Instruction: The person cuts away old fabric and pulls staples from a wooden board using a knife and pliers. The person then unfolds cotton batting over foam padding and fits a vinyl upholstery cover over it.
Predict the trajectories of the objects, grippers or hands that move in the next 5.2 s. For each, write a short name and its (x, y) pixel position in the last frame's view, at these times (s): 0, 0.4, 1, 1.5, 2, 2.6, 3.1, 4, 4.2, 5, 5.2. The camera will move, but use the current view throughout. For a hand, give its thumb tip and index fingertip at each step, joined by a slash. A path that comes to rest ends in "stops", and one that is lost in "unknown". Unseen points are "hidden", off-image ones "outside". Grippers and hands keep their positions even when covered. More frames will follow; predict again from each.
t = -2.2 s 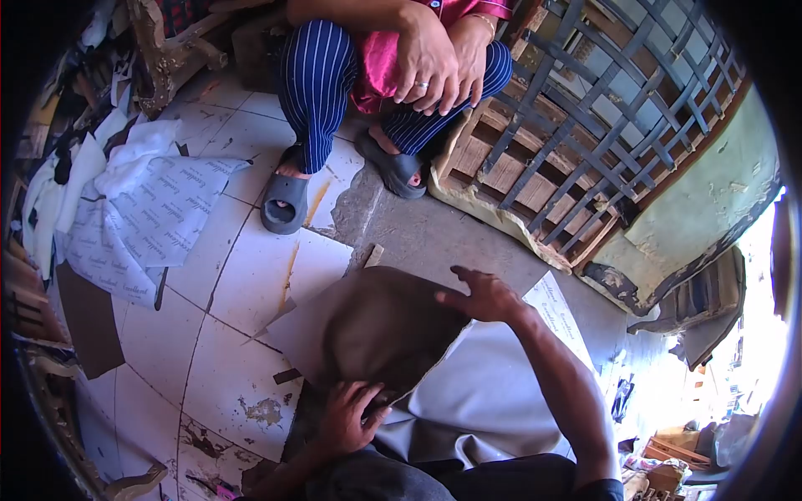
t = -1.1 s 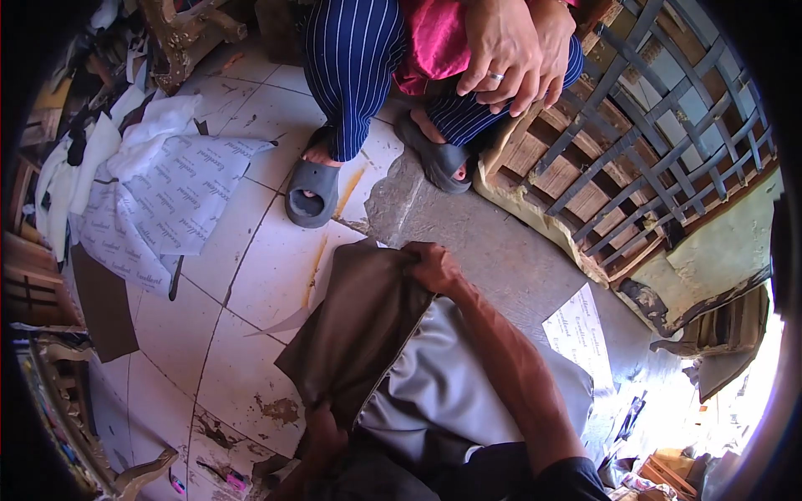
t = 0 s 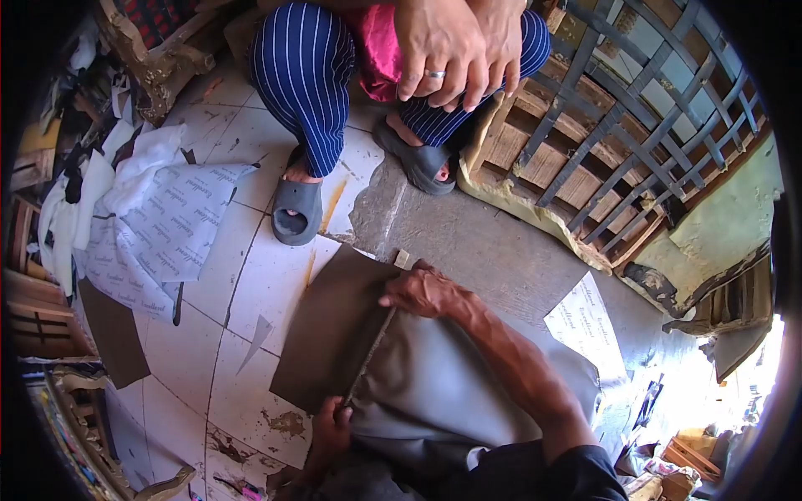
brown vinyl upholstery cover: (432, 376) (455, 374) (501, 394) (525, 393) (543, 398) (526, 408) (540, 405) (521, 411) (550, 403) stops
left hand: (348, 407)/(345, 401) (345, 400)/(341, 392) (404, 271)/(398, 269) (410, 270)/(405, 269) (440, 288)/(431, 283) (405, 283)/(393, 285) (411, 287)/(401, 288) stops
right hand: (385, 308)/(390, 298) (414, 301)/(422, 274) (587, 366)/(590, 364) (618, 364)/(610, 372) (618, 374)/(614, 379) (592, 419)/(595, 411) (622, 390)/(607, 390) (592, 411)/(593, 406) (623, 408)/(627, 411) (617, 431)/(604, 418) (610, 436)/(604, 422)

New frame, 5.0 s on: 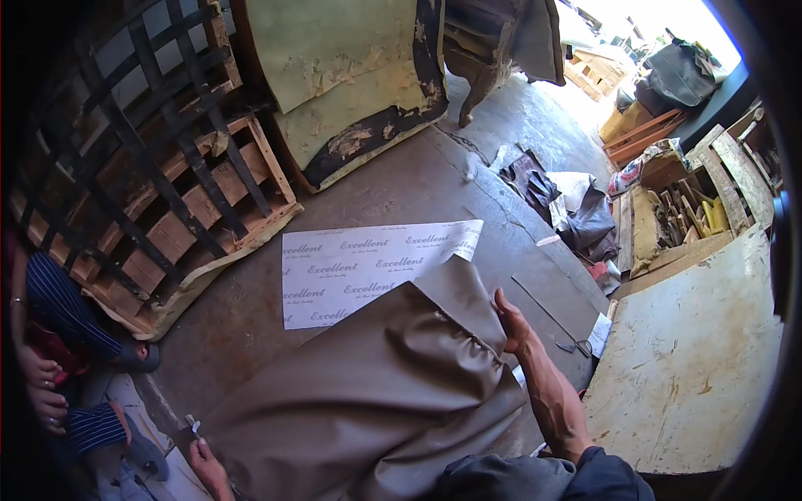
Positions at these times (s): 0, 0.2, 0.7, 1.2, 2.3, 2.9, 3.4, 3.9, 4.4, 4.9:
brown vinyl upholstery cover: (363, 395) (369, 391) (366, 390) (373, 388) (361, 372) (347, 400) (333, 416) (331, 415) (319, 432) (334, 419)
left hand: (199, 437)/(201, 439) (200, 438)/(201, 438) (198, 437)/(199, 438) (199, 445)/(200, 447) (194, 426)/(191, 427) outside outside outside outside outside
right hand: (494, 295)/(468, 297) (487, 315)/(468, 307) (506, 304)/(494, 299) (503, 293)/(518, 282) (422, 261)/(428, 263) (500, 369)/(504, 348) (507, 384)/(515, 375) (497, 356)/(489, 363) (490, 323)/(495, 296) (494, 349)/(493, 344)

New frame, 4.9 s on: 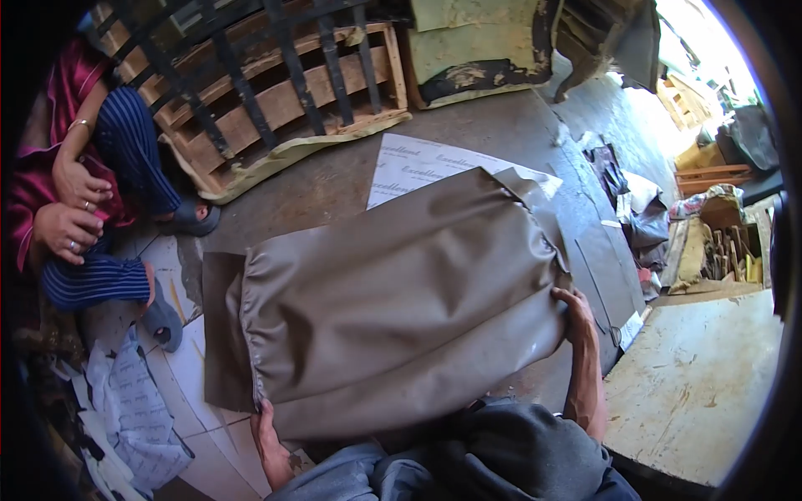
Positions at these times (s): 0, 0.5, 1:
brown vinyl upholstery cover: (395, 307) (407, 284) (410, 281)
left hand: (263, 395)/(265, 392) (174, 325)/(193, 312) (249, 382)/(254, 367)
right hand: (555, 285)/(552, 284) (580, 182)/(580, 174) (560, 272)/(558, 264)

